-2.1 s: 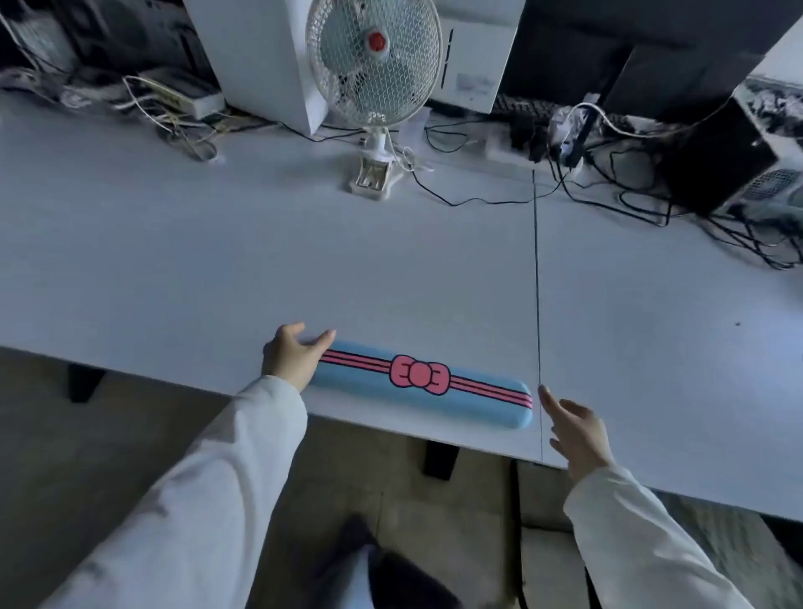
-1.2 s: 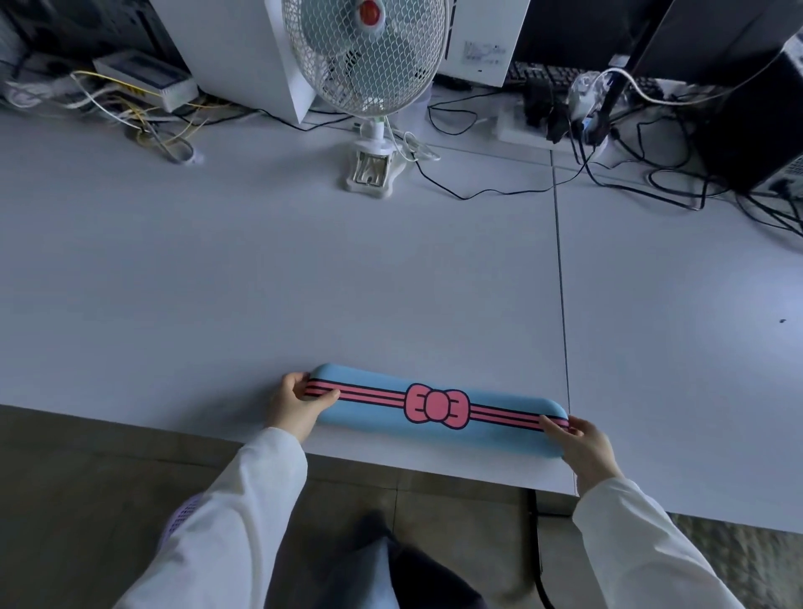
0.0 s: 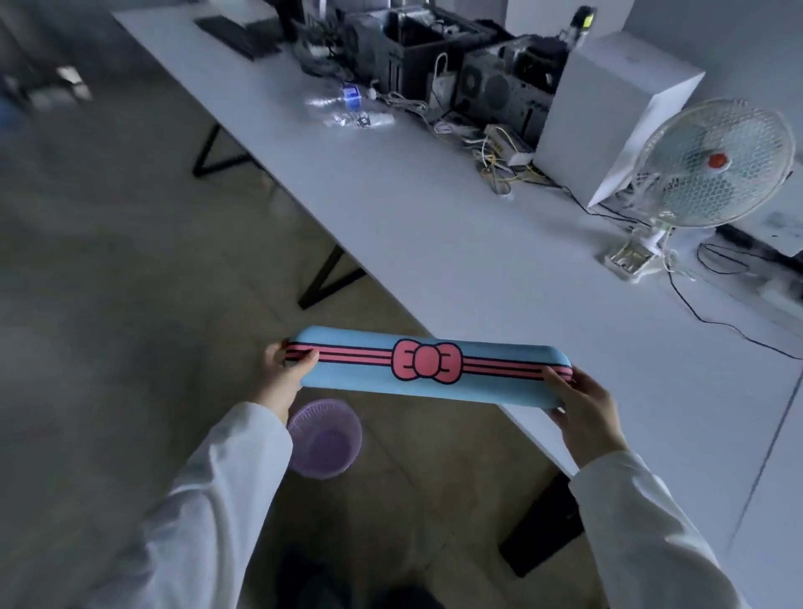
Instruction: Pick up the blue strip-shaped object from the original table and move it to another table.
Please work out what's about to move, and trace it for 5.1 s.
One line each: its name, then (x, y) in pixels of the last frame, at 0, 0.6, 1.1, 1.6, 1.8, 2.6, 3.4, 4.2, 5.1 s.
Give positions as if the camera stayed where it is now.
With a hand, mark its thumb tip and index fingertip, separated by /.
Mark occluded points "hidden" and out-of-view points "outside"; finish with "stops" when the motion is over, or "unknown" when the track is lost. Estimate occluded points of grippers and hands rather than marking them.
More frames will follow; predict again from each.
blue wrist rest with pink bow: (427, 365) (96, 320) outside outside outside outside (64, 6) (136, 10) (178, 34)
left hand: (317, 351)/(304, 344) outside outside outside outside outside outside/(18, 6) outside/(112, 1) (176, 16)/(182, 19)
right hand: (543, 369)/(545, 358) (220, 279)/(224, 271) (91, 226)/(107, 217) (66, 130)/(90, 130) (51, 114)/(73, 115) (62, 43)/(79, 46) (114, 4)/(130, 8) (169, 17)/(179, 21) (185, 47)/(191, 52)

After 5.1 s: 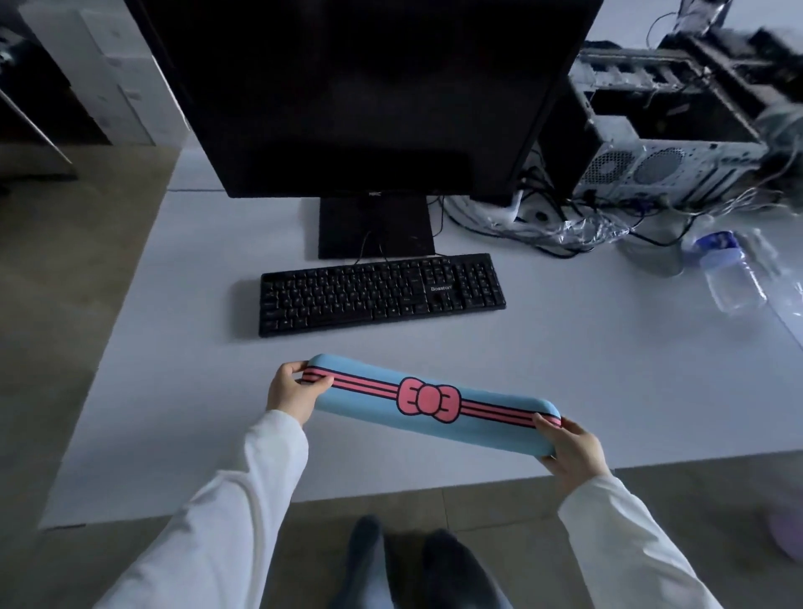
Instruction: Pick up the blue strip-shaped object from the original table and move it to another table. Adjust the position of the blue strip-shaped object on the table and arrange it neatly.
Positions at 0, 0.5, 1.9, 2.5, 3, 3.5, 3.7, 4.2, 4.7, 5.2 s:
blue wrist rest with pink bow: (429, 404) (418, 415) (409, 396) (403, 369) (402, 374) stops
left hand: (332, 376)/(310, 365) (334, 372)/(315, 359) (311, 378)/(291, 376) (308, 369)/(287, 372) (305, 372)/(284, 375) (349, 361)/(340, 356) (386, 360)/(387, 349) (366, 360)/(366, 347) (319, 364)/(304, 342) (367, 368)/(362, 339)
right hand: (532, 416)/(533, 411) (521, 446)/(527, 443) (499, 393)/(513, 388) (484, 342)/(491, 336) (482, 347)/(489, 345) (468, 345)/(474, 338) (419, 352)/(417, 349) (426, 349)/(430, 333) (461, 338)/(475, 316) (446, 352)/(445, 330)

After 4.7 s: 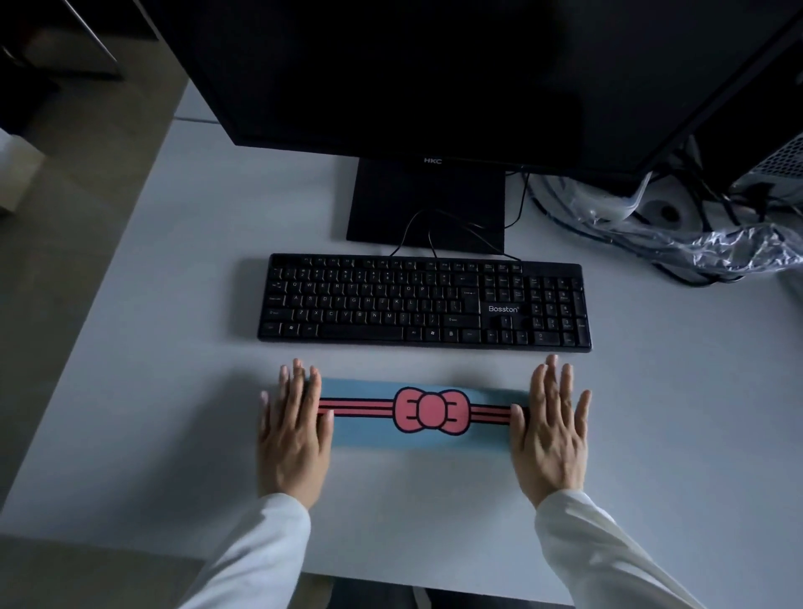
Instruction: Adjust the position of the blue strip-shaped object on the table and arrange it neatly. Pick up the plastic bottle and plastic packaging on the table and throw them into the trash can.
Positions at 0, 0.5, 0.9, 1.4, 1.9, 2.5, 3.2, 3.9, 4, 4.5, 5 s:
blue wrist rest with pink bow: (430, 416) (430, 415) (428, 399) (428, 399) (428, 399) hidden hidden hidden hidden hidden hidden
left hand: (323, 399)/(311, 360) (385, 411)/(385, 368) (295, 423)/(272, 394) (448, 455)/(420, 435) outside/(778, 508) outside outside outside outside outside outside
right hand: (520, 395)/(545, 361) (495, 409)/(499, 372) (621, 461)/(663, 436) outside outside outside outside outside outside outside outside

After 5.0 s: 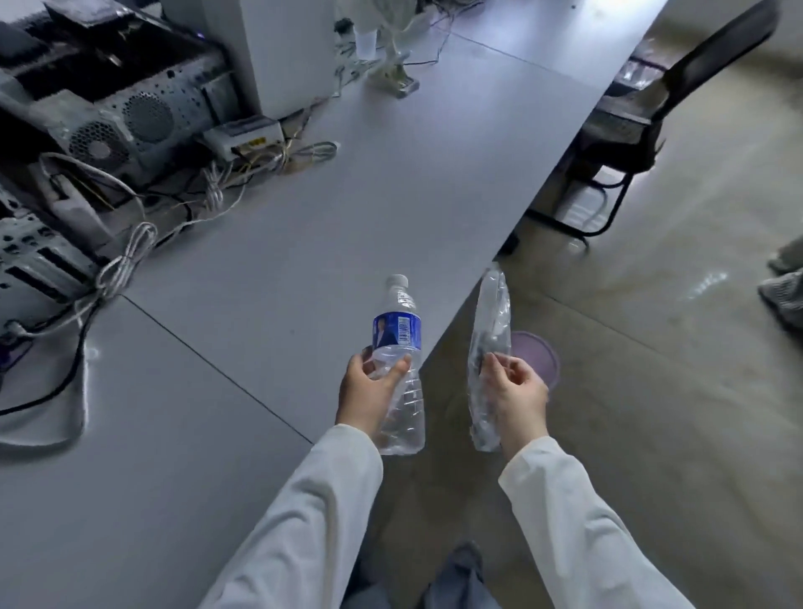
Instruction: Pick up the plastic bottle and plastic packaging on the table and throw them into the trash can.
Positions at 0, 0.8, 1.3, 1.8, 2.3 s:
clear plastic bottle with blue label: (398, 365) (597, 341) (571, 331) (529, 361) (536, 356)
clear plastic packaging: (489, 359) (691, 366) (647, 342) (565, 368) (553, 357)
left hand: (409, 355)/(378, 344) (625, 329)/(585, 323) (587, 313)/(566, 319) (542, 347)/(525, 354) (528, 341)/(511, 345)
right hand: (489, 354)/(487, 358) (687, 360)/(691, 370) (643, 338)/(645, 343) (563, 368)/(561, 374) (563, 345)/(558, 361)

